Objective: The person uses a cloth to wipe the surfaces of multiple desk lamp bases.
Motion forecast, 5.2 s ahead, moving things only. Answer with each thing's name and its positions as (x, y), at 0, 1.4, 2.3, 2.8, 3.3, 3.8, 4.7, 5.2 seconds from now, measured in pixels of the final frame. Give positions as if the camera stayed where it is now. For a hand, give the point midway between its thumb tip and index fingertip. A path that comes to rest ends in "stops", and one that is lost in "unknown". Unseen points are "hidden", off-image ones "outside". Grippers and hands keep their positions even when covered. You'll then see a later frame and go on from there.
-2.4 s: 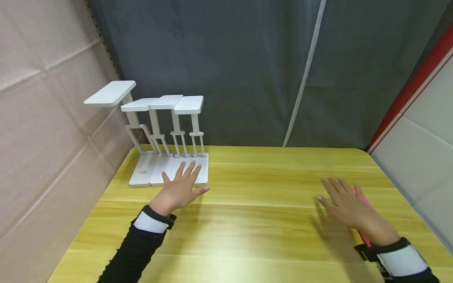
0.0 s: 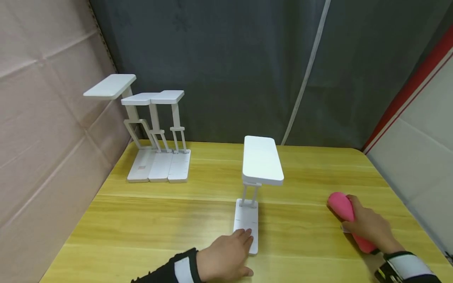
rolled pink cloth: (350, 221) (263, 225) (263, 224) (259, 230) (267, 238) (263, 226) (252, 219) (267, 256)
right hand: (348, 211) (257, 226) (255, 224) (251, 231) (259, 235) (257, 225) (248, 218) (261, 251)

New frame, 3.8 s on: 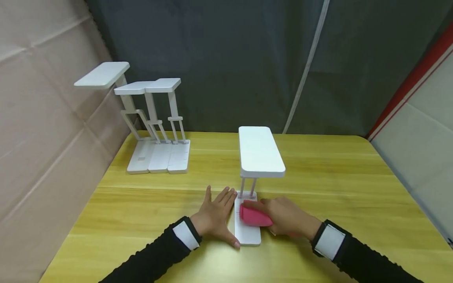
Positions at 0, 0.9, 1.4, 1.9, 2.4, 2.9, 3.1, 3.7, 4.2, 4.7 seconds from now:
rolled pink cloth: (263, 218) (252, 211) (267, 248) (269, 214) (284, 254) (277, 202) (276, 208) (289, 249) (274, 199) (284, 235)
right hand: (258, 217) (248, 210) (261, 243) (263, 213) (275, 248) (272, 199) (272, 206) (283, 243) (271, 198) (278, 236)

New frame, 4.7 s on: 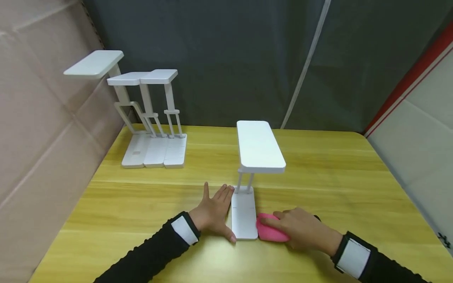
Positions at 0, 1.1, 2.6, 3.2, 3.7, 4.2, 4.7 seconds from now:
rolled pink cloth: (281, 230) (276, 255) (264, 208) (274, 255) (249, 204) (265, 244) (262, 203)
right hand: (276, 232) (272, 255) (259, 205) (264, 247) (245, 205) (256, 243) (255, 203)

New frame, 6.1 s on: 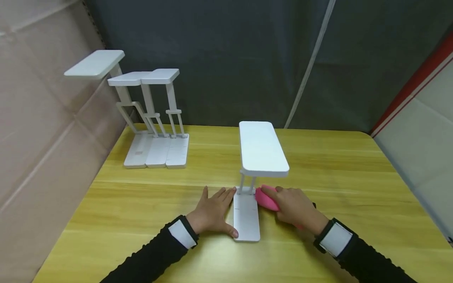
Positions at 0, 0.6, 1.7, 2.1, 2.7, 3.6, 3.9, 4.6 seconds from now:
rolled pink cloth: (275, 204) (286, 245) (255, 266) (272, 257) (273, 210) (260, 209) (261, 233) (289, 271)
right hand: (272, 201) (278, 246) (243, 276) (264, 260) (265, 209) (253, 207) (252, 229) (278, 271)

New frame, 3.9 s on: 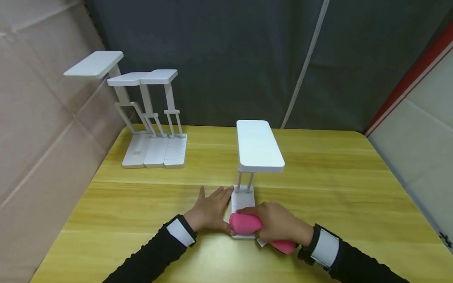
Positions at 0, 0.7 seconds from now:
rolled pink cloth: (258, 230) (286, 266)
right hand: (249, 227) (275, 266)

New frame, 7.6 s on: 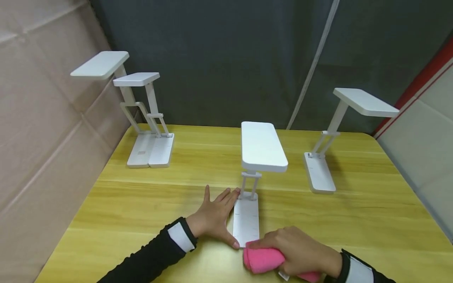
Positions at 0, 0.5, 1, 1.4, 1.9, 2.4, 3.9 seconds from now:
rolled pink cloth: (275, 262) (254, 214) (272, 243) (270, 213) (283, 257) (275, 197) (277, 205)
right hand: (267, 252) (248, 217) (263, 236) (265, 212) (276, 249) (274, 195) (273, 204)

